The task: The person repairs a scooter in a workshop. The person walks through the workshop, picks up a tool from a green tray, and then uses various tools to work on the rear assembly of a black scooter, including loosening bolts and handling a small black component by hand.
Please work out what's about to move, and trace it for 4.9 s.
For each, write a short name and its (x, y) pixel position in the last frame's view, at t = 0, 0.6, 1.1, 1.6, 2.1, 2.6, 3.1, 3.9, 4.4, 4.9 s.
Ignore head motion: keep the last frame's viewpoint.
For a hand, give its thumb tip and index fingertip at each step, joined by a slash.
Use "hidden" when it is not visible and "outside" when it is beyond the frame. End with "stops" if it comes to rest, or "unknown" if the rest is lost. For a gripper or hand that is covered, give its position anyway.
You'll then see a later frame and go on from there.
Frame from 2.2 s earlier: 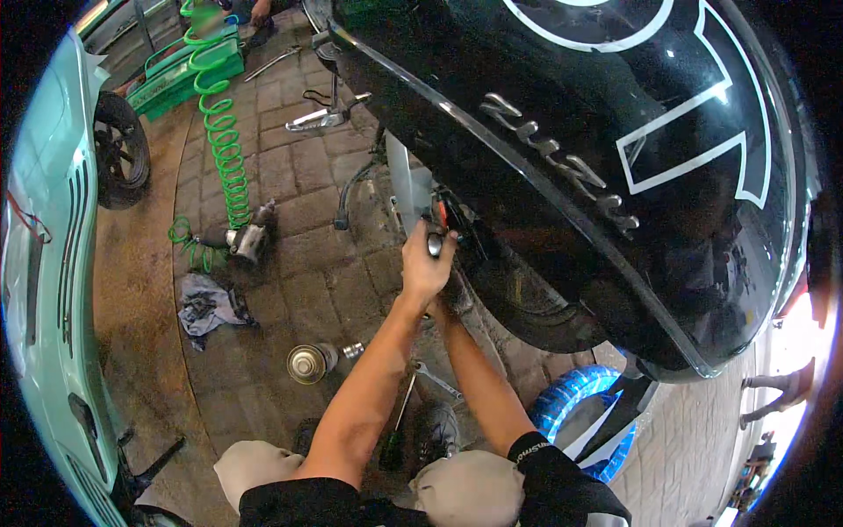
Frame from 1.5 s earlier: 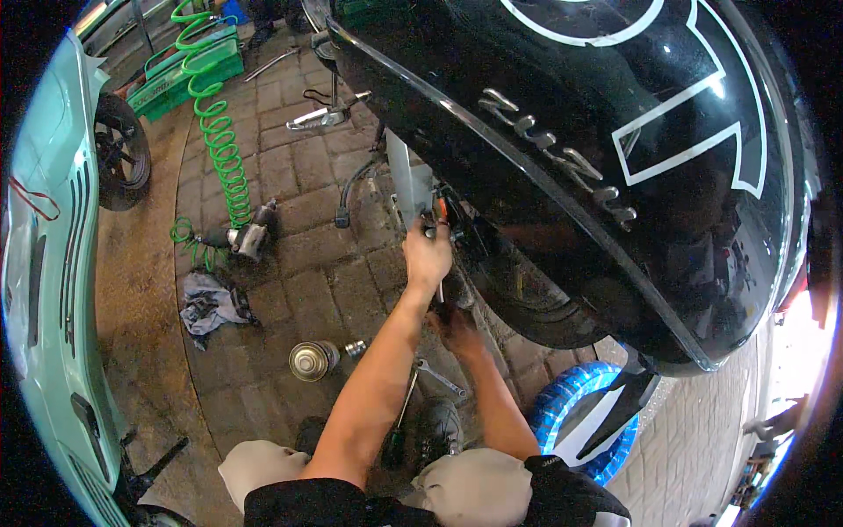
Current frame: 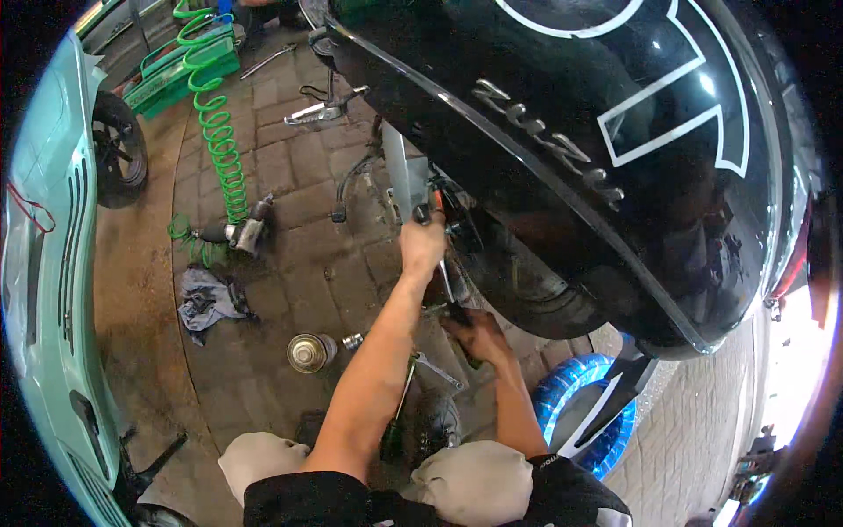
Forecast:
ratchet wrench with black and green handle: (450, 298) (428, 243) (431, 286) (446, 301) (428, 240) (453, 301) (428, 239) (431, 268) (453, 290) (438, 235)
right hand: (444, 326)/(449, 316) (406, 264)/(409, 247) (418, 293)/(424, 277) (439, 320)/(447, 310) (404, 267)/(414, 242) (448, 325)/(458, 319) (407, 263)/(414, 243) (420, 280)/(423, 267) (448, 301)/(452, 294) (441, 280)/(445, 269)

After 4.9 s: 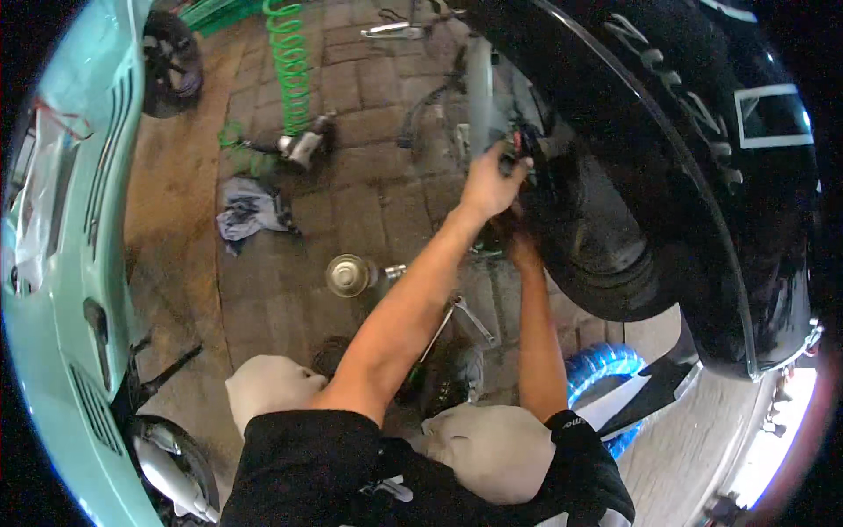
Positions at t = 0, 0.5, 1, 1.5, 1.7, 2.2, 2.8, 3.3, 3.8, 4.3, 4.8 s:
ratchet wrench with black and green handle: (506, 178) (497, 200) (499, 203) (465, 145) (458, 141) (487, 200) (504, 193) (500, 226) (503, 194) (501, 234) (483, 201)
long screwdriver with dark handle: (424, 356) (421, 361) (385, 225) (349, 72) hidden hidden hidden hidden hidden hidden hidden
left hand: (527, 163)/(509, 147) (535, 174)/(514, 151) (533, 160)/(506, 127) (497, 86)/(467, 64) (495, 67)/(470, 56) (516, 181)/(495, 147) (525, 168)/(496, 156) (521, 160)/(506, 162) (525, 163)/(500, 161) (520, 152)/(503, 154) (519, 158)/(501, 152)
right hand: (498, 225)/(504, 215) (446, 338)/(441, 326) (461, 328)/(464, 317) (378, 100)/(394, 108) (338, 128)/(355, 110) (493, 283)/(505, 277) (473, 225)/(476, 216) (486, 240)/(495, 233) (478, 208)/(482, 192) (483, 242)/(493, 245) (469, 212)/(475, 197)

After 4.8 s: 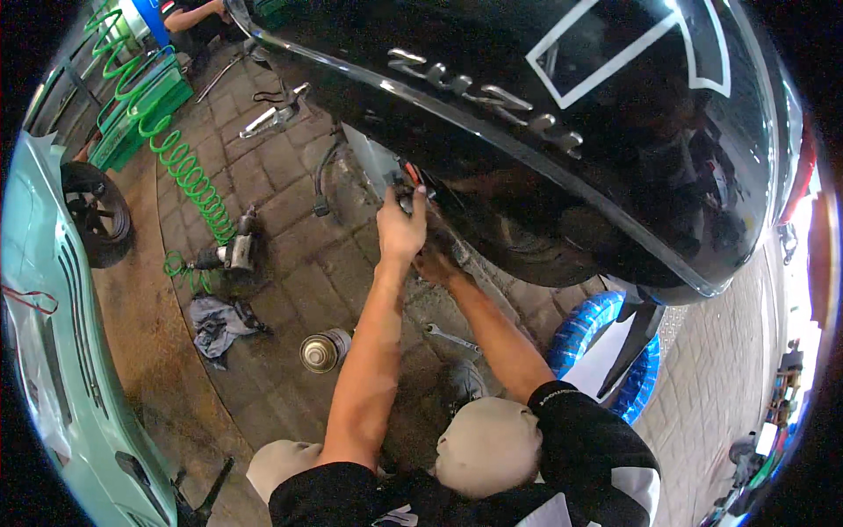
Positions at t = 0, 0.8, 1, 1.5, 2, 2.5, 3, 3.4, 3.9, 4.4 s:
ratchet wrench with black and green handle: (410, 237) (417, 237) (423, 251) (420, 221) (446, 258) (426, 216) (450, 254) (425, 219) (442, 250) (428, 246)
right hand: (404, 251)/(405, 234) (410, 240)/(404, 222) (418, 256)/(418, 241) (407, 241)/(405, 225) (442, 267)/(444, 261) (409, 233)/(406, 234) (448, 267)/(452, 262) (413, 230)/(409, 225) (437, 262)/(441, 251) (416, 236)/(415, 221)

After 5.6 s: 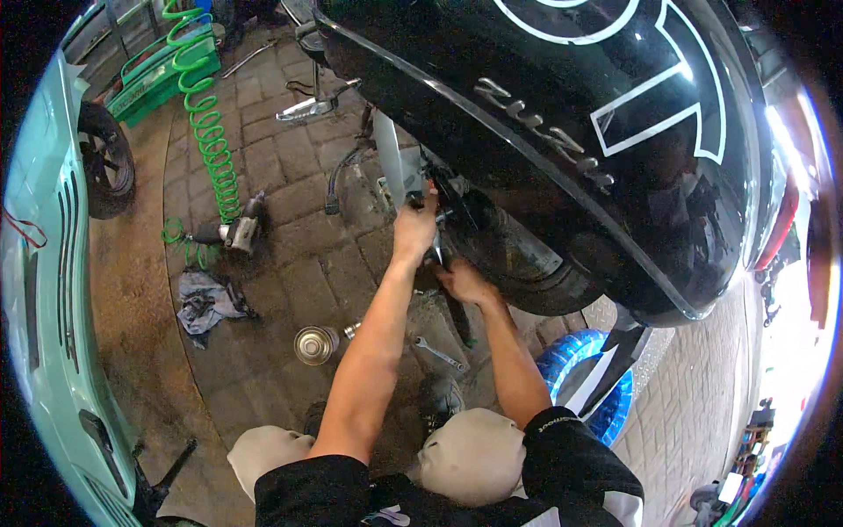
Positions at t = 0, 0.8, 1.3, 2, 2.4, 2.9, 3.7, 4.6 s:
ratchet wrench with black and green handle: (445, 274) (447, 276) (440, 272) (455, 283) (434, 263) (445, 285) (405, 298) (436, 336)
left hand: (435, 192)/(422, 201) (437, 192)/(421, 197) (437, 195)/(421, 197) (435, 195)/(423, 202) (451, 220)/(433, 203) (443, 231)/(428, 214) (399, 257)/(390, 254) (393, 233)/(376, 245)
right hand: (436, 276)/(438, 269) (431, 272)/(438, 261) (428, 260)/(428, 241) (426, 258)/(432, 243) (422, 256)/(422, 231) (426, 264)/(424, 245) (401, 304)/(411, 296) (405, 338)/(412, 318)

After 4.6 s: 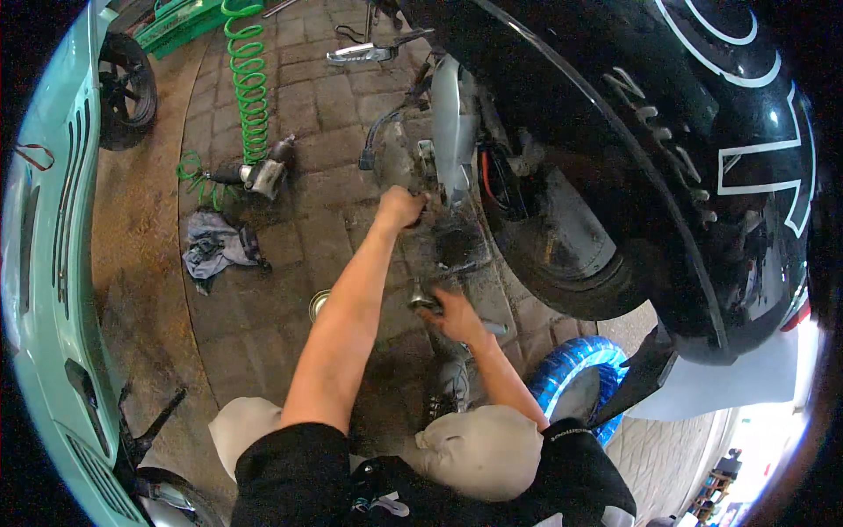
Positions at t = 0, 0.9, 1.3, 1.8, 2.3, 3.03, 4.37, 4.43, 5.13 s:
left hand: (428, 201)/(407, 210) (341, 160)/(332, 138) (289, 279)/(287, 254) (272, 255)/(274, 251) (254, 265)/(255, 261) (234, 293)/(229, 292) (227, 297)/(229, 292) (220, 299)/(222, 292) (114, 419)/(128, 406)
right hand: (422, 313)/(432, 292) (412, 314)/(417, 293) (426, 317)/(419, 305) (417, 228)/(437, 206) (443, 186)/(465, 178) (468, 167)/(459, 154) (414, 235)/(434, 230) (410, 240)/(427, 236) (380, 390)/(394, 389)

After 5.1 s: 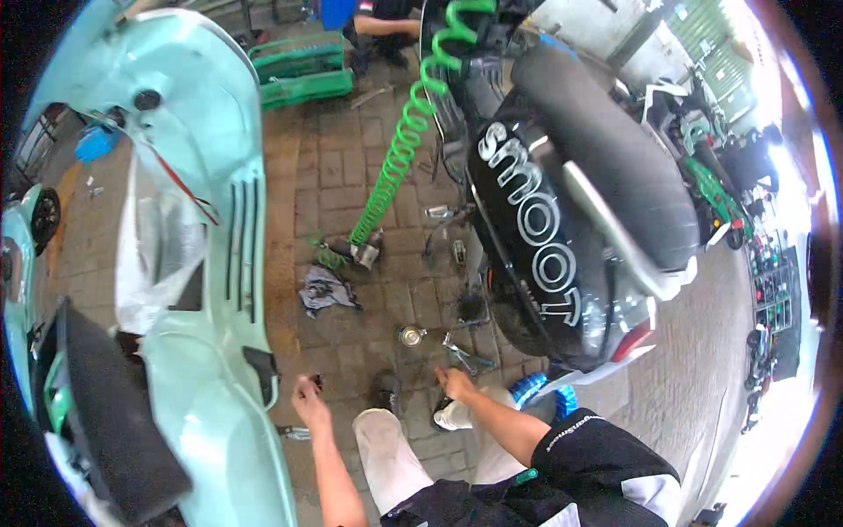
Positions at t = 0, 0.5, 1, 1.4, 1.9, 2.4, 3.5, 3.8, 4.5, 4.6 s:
small silver tool bit: hidden hidden hidden hidden hidden hidden hidden (772, 343) (566, 331) (542, 326)
left hand: (311, 376)/(302, 373) (484, 467)/(437, 451) unknown
right hand: (433, 372)/(436, 375) (668, 433)/(600, 418) unknown

